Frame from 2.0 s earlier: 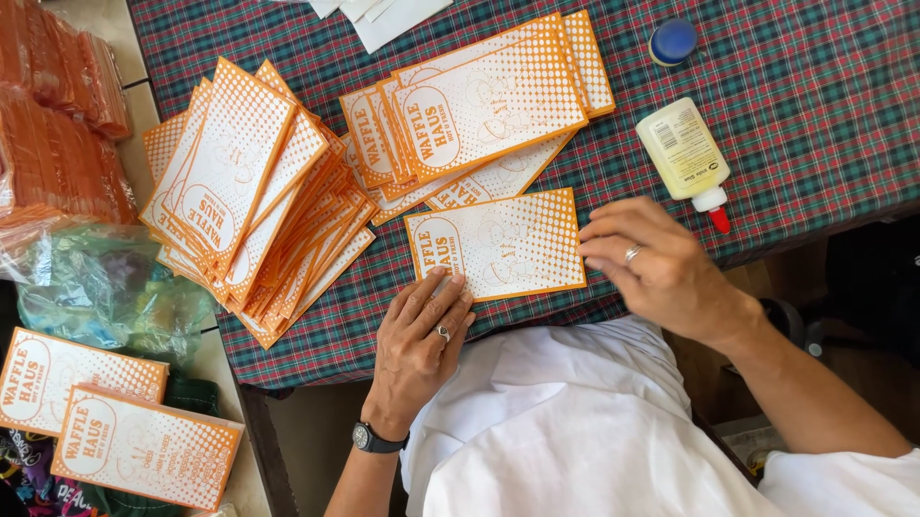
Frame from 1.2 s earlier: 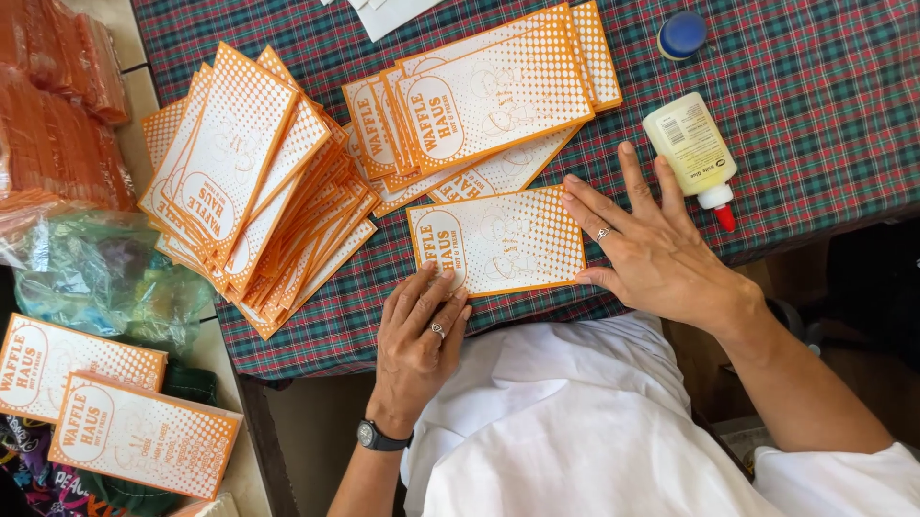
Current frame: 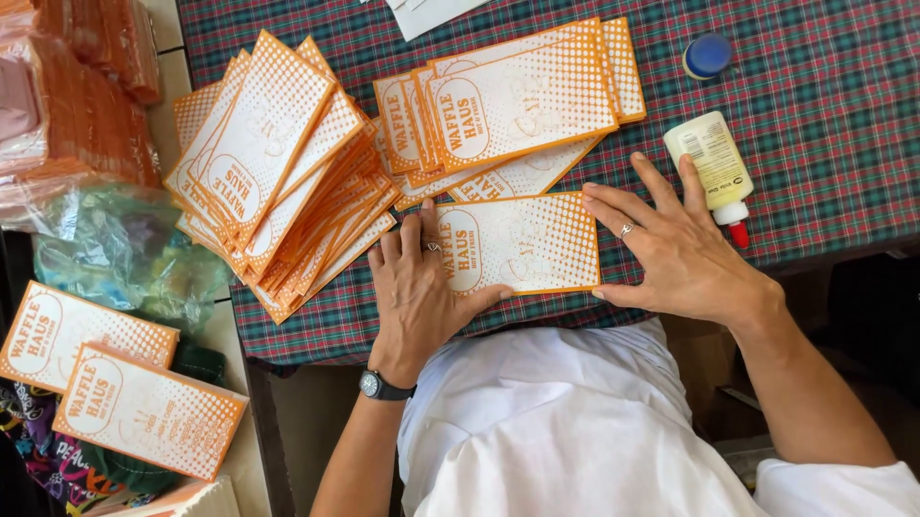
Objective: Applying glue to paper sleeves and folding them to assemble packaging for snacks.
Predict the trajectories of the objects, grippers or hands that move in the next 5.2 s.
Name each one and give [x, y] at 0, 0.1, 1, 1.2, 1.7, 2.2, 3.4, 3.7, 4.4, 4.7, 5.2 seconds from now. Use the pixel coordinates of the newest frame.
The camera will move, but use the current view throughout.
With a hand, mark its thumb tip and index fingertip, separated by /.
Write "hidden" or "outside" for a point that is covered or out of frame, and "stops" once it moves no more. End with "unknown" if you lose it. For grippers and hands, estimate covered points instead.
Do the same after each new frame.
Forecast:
glue bottle with red nozzle: [710, 167] [710, 167] [710, 167] [710, 167] [710, 167] [710, 167] [715, 154] [702, 154] [660, 154] [684, 197] [708, 213]
orange and white paper sleeve: [513, 244] [513, 246] [260, 123] [268, 137] stops
orange and white paper sleeve: [520, 98] [520, 98] [527, 234] [536, 237] [538, 233] [536, 230] [528, 230] [520, 220] [527, 228] stops
left hand: [514, 292]/[426, 201] [517, 302]/[422, 202] [331, 170]/[284, 141] [481, 247]/[447, 192] [546, 304]/[527, 232] [630, 341]/[633, 320] [545, 247]/[578, 189] [589, 238]/[579, 184] [607, 271]/[554, 175] [606, 271]/[553, 231] [592, 246]/[554, 206]
right hand: [600, 296]/[585, 196] [607, 303]/[587, 195] [598, 262]/[556, 240] [661, 270]/[617, 206] [643, 262]/[613, 207] [651, 251]/[617, 196] [720, 178]/[726, 143] [698, 173]/[734, 130] [645, 164]/[678, 146] [673, 216]/[696, 185] [697, 233]/[727, 207]

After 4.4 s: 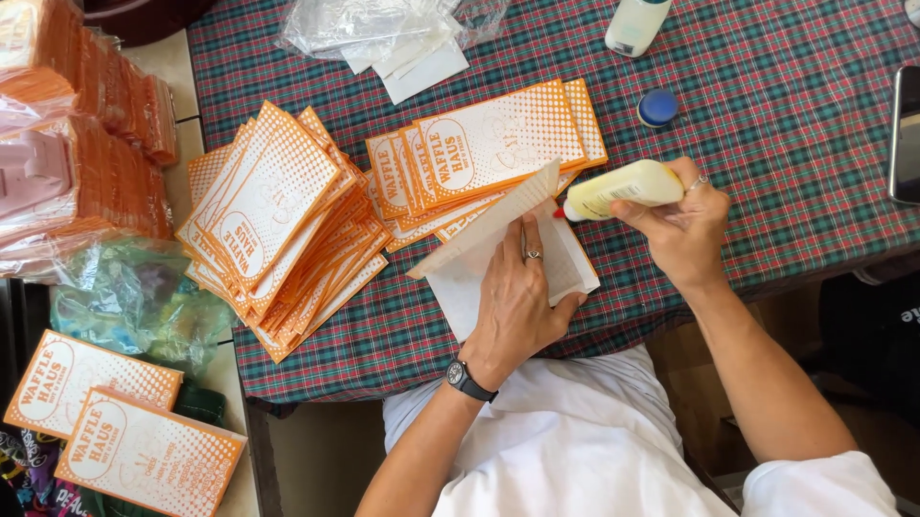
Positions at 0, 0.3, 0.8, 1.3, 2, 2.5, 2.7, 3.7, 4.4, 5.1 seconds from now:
glue bottle with red nozzle: [622, 191] [648, 228] [670, 242] [580, 288] [672, 210] stops
left hand: [584, 298]/[529, 213] [584, 299]/[533, 264] [570, 276]/[532, 241] [520, 258]/[515, 245] [539, 293]/[529, 284] [469, 325]/[477, 316] [459, 318]/[466, 311] [466, 331]/[465, 314] [539, 240]/[530, 222] [553, 339]/[501, 253]
right hand: [609, 201]/[637, 184] [639, 246]/[658, 217] [663, 260]/[687, 236] [575, 302]/[593, 276] [682, 196]/[685, 178] [594, 274]/[582, 277] [569, 289]/[560, 293] [563, 286]/[559, 254] [574, 295]/[550, 217] [542, 218]/[536, 193]

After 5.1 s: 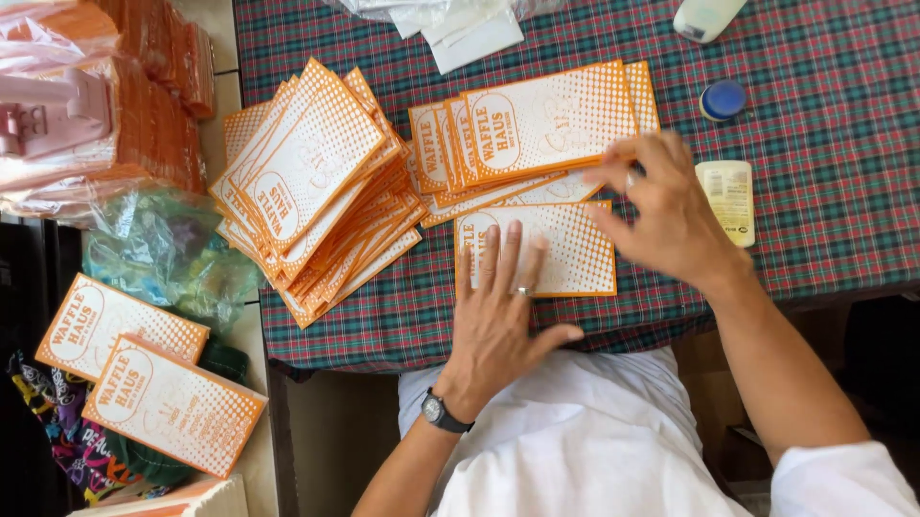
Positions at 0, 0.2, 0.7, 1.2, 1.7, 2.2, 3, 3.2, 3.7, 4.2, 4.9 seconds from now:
glue bottle with red nozzle: [727, 203] [727, 203] [727, 203] [727, 203] [727, 203] [727, 203] [727, 203] [727, 203] [727, 203] [746, 195] [681, 186]
orange and white paper sleeve: [535, 250] [547, 298] [281, 152] stops
orange and white paper sleeve: [551, 121] [546, 121] [539, 253] [545, 253] [547, 252] [546, 250] stops
left hand: [586, 332]/[542, 239] [527, 330]/[567, 285] [326, 188]/[285, 166] [532, 324]/[523, 252] [528, 310]/[515, 248] [540, 316]/[514, 244] [582, 246]/[577, 254] [613, 276]/[581, 253] [613, 308]/[577, 249] [595, 268]/[576, 202] [601, 308]/[575, 198]
right hand: [587, 207]/[585, 179] [598, 176]/[564, 125] [580, 302]/[565, 278] [654, 269]/[622, 230] [637, 266]/[638, 226] [588, 272]/[601, 282] [627, 293]/[619, 281] [622, 300]/[618, 305] [637, 296]/[645, 253] [728, 214]/[746, 173] [645, 202]/[682, 185]

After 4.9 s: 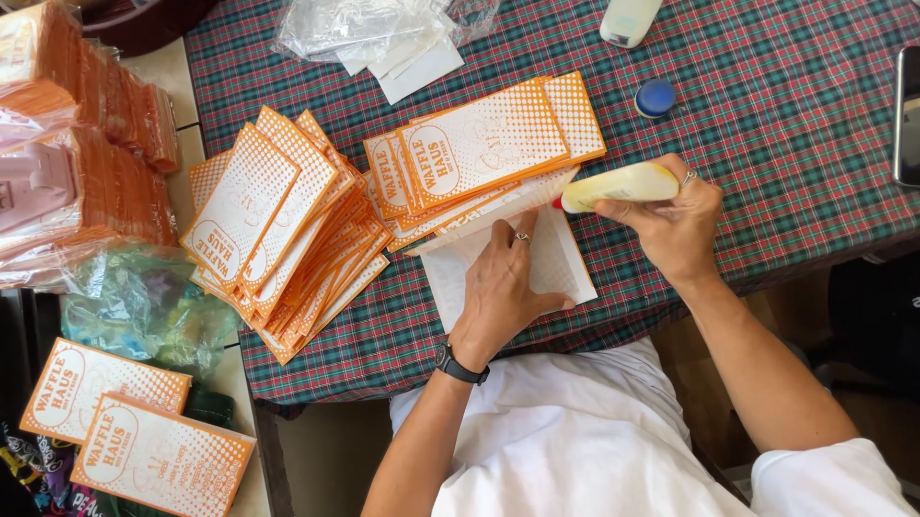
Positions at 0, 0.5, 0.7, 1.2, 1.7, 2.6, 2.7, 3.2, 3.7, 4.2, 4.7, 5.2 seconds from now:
glue bottle with red nozzle: [620, 187] [654, 249] [679, 255] [644, 269] [504, 315] [655, 208] stops
orange and white paper sleeve: [503, 256] [503, 257] [503, 256] [499, 252] [488, 242] [504, 261] stops
left hand: [567, 310]/[528, 209] [569, 326]/[530, 209] [566, 304]/[532, 228] [541, 295]/[531, 216] [511, 233]/[516, 273] [475, 325]/[474, 316] [469, 324]/[473, 315] [462, 326]/[472, 317] [465, 327]/[470, 318] [507, 285]/[481, 302] [537, 243]/[517, 212] [494, 292]/[417, 242]
right hand: [593, 205]/[625, 185] [638, 271]/[661, 248] [662, 276]/[687, 249] [627, 287]/[655, 269] [490, 333]/[504, 303] [635, 224]/[644, 224] [590, 272]/[579, 276] [575, 286]/[566, 288] [570, 283]/[559, 246] [585, 286]/[554, 222] [591, 284]/[550, 211] [578, 291]/[549, 208]

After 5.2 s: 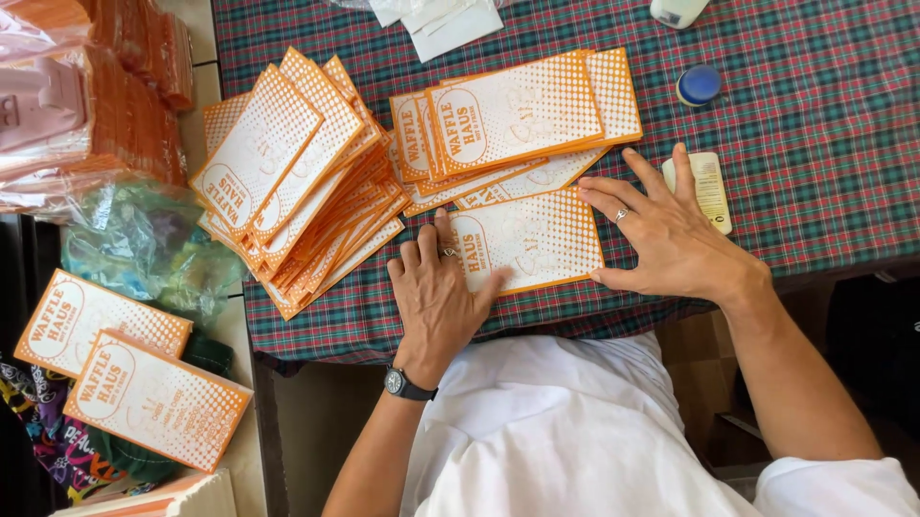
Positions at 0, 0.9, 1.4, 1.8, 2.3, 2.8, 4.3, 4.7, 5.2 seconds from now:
glue bottle with red nozzle: [703, 194] [703, 194] [703, 194] [703, 194] [703, 194] [705, 198] [720, 257] [689, 261] [549, 294]
orange and white paper sleeve: [520, 243] [265, 126] [286, 160] stops
orange and white paper sleeve: [516, 111] [526, 250] [532, 246] [531, 240] [531, 245] [520, 236] [517, 230] [514, 228] [512, 212]
left hand: [512, 269]/[439, 211] [266, 206]/[259, 142] [541, 310]/[527, 241] [495, 269]/[510, 248] [568, 266]/[583, 234] [589, 262]/[557, 205] [589, 293]/[557, 201] [577, 278]/[555, 199] [551, 214]/[539, 251]
right hand: [597, 278]/[580, 189] [562, 291]/[543, 265] [639, 260]/[614, 215] [629, 257]/[607, 209] [603, 251]/[597, 229] [695, 210]/[707, 181] [706, 277]/[740, 248] [673, 279]/[699, 256] [534, 309]/[547, 278]

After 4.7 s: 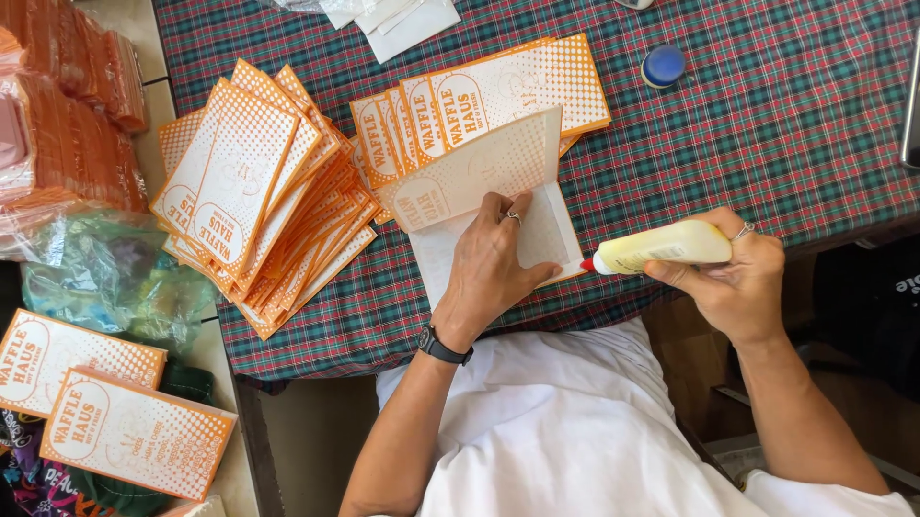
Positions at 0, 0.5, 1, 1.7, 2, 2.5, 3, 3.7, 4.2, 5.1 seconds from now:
glue bottle with red nozzle: [661, 248] [525, 292] [667, 185] [663, 173] stops
orange and white paper sleeve: [486, 227] [480, 212] [483, 218] [498, 247] [497, 247] [493, 246] [497, 251] [494, 250] [494, 257] [228, 159]
left hand: [555, 272]/[526, 194] [519, 213]/[512, 249] [538, 264]/[532, 238] [477, 318]/[479, 310] [467, 309]/[473, 300] [465, 309]/[470, 301] [464, 325]/[469, 305] [454, 263]/[459, 231] [451, 257]/[392, 228] [327, 202]/[251, 157]
right hand: [649, 267]/[673, 241] [511, 308]/[521, 276] [675, 186]/[717, 150] [592, 277]/[586, 268] [580, 270]/[570, 274] [577, 271]/[568, 271] [587, 274]/[554, 201] [580, 273]/[549, 197] [572, 238]/[545, 198] [594, 245]/[569, 201]

